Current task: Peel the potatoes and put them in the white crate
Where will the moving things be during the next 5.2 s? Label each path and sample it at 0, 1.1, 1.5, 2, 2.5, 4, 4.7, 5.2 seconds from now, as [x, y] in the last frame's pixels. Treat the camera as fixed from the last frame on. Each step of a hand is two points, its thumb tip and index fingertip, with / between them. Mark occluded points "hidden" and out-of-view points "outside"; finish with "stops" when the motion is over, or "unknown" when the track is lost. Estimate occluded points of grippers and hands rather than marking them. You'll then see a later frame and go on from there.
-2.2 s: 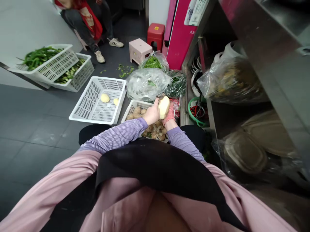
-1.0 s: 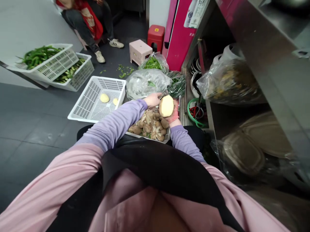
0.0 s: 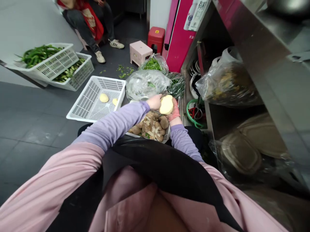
metal vegetable peeler: [162, 97] [161, 100] [161, 104] [164, 104] [163, 105] [165, 102] [159, 109] [159, 98]
long oval potato: [167, 105] [170, 105] [174, 101] [166, 103] [166, 105] [172, 101] [167, 103] [165, 106]
left hand: [159, 105]/[162, 99] [159, 109]/[163, 100] [157, 115]/[160, 106] [157, 113]/[162, 102] [154, 116]/[159, 105] [160, 111]/[162, 101] [154, 120]/[156, 110] [156, 108]/[157, 96]
right hand: [172, 97]/[166, 97] [177, 100]/[170, 98] [180, 98]/[170, 96] [171, 97]/[164, 98] [172, 99]/[165, 100] [178, 96]/[171, 94] [174, 97]/[167, 95] [170, 99]/[167, 100]

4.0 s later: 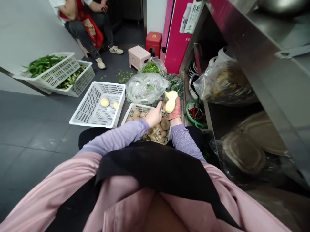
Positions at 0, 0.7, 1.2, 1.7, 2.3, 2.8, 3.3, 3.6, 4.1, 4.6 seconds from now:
metal vegetable peeler: [163, 103] [158, 110] [158, 100] [104, 95] [103, 110] [125, 112] [156, 117] [157, 101] [161, 105] [144, 114]
long oval potato: [170, 102] [166, 104] [164, 107] [132, 124] [127, 131] [143, 121] [165, 108] [165, 108] [166, 103] [165, 107]
left hand: [159, 113]/[161, 103] [154, 122]/[155, 111] [155, 110]/[155, 98] [113, 102]/[106, 96] [108, 111]/[107, 111] [128, 116]/[128, 110] [153, 123]/[154, 114] [154, 111]/[156, 101] [156, 118]/[159, 107] [144, 118]/[145, 112]
right hand: [176, 97]/[170, 95] [172, 98]/[165, 97] [169, 101]/[166, 101] [169, 112]/[165, 114] [134, 135]/[127, 134] unknown

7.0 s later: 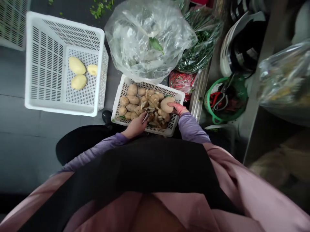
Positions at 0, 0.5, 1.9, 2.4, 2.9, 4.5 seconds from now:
metal vegetable peeler: [148, 114] [147, 110] [174, 117] [174, 103] [177, 114] [175, 94]
large roundish potato: [168, 105] [173, 129] [201, 113] [198, 120] [204, 108] [195, 110]
left hand: [145, 121]/[146, 113] [144, 120]/[145, 104] [173, 125]/[172, 108] [171, 124]/[172, 106] [175, 121]/[176, 104] [172, 111]/[170, 94]
right hand: [168, 102]/[168, 100] [179, 96]/[165, 95] [200, 87]/[188, 85] [201, 85]/[189, 83] [202, 87]/[189, 79] [195, 85]/[185, 81]

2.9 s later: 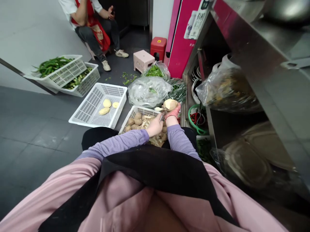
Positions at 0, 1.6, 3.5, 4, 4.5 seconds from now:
metal vegetable peeler: [162, 116] [159, 104] hidden [154, 103] [159, 102]
large roundish potato: [170, 105] [166, 105] [161, 106] [162, 109] [166, 106]
left hand: [161, 119]/[162, 112] [158, 114]/[158, 106] unknown
right hand: [177, 104]/[169, 101] [172, 103]/[167, 102] [168, 102]/[161, 101] [166, 103]/[162, 102] [172, 102]/[167, 101]

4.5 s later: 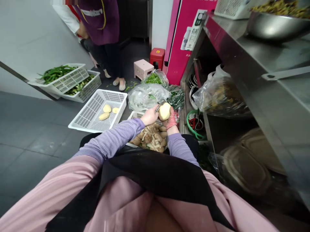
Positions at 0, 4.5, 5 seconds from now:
metal vegetable peeler: [157, 108] [127, 112] [135, 110]
large roundish potato: [165, 111] [168, 124] [164, 119]
large white plastic crate: [100, 111] [107, 113] [108, 112]
left hand: [155, 116]/[156, 108] [127, 117]/[126, 113] [140, 116]/[140, 113]
right hand: [171, 108]/[165, 106] [172, 118]/[169, 117] [168, 114]/[164, 113]

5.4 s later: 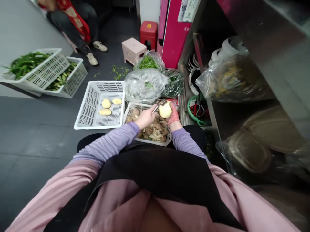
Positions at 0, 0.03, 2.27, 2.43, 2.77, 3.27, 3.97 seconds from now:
metal vegetable peeler: [157, 107] [158, 108] [158, 104] [162, 111] [157, 105] [159, 106] [143, 112]
large roundish potato: [165, 110] [165, 110] [165, 107] [164, 108] [162, 108] [166, 105] [166, 117]
left hand: [155, 113]/[157, 104] [155, 114]/[156, 105] [156, 111]/[158, 103] [160, 118]/[157, 107] [158, 111]/[156, 102] [159, 115]/[158, 106] [143, 114]/[146, 112]

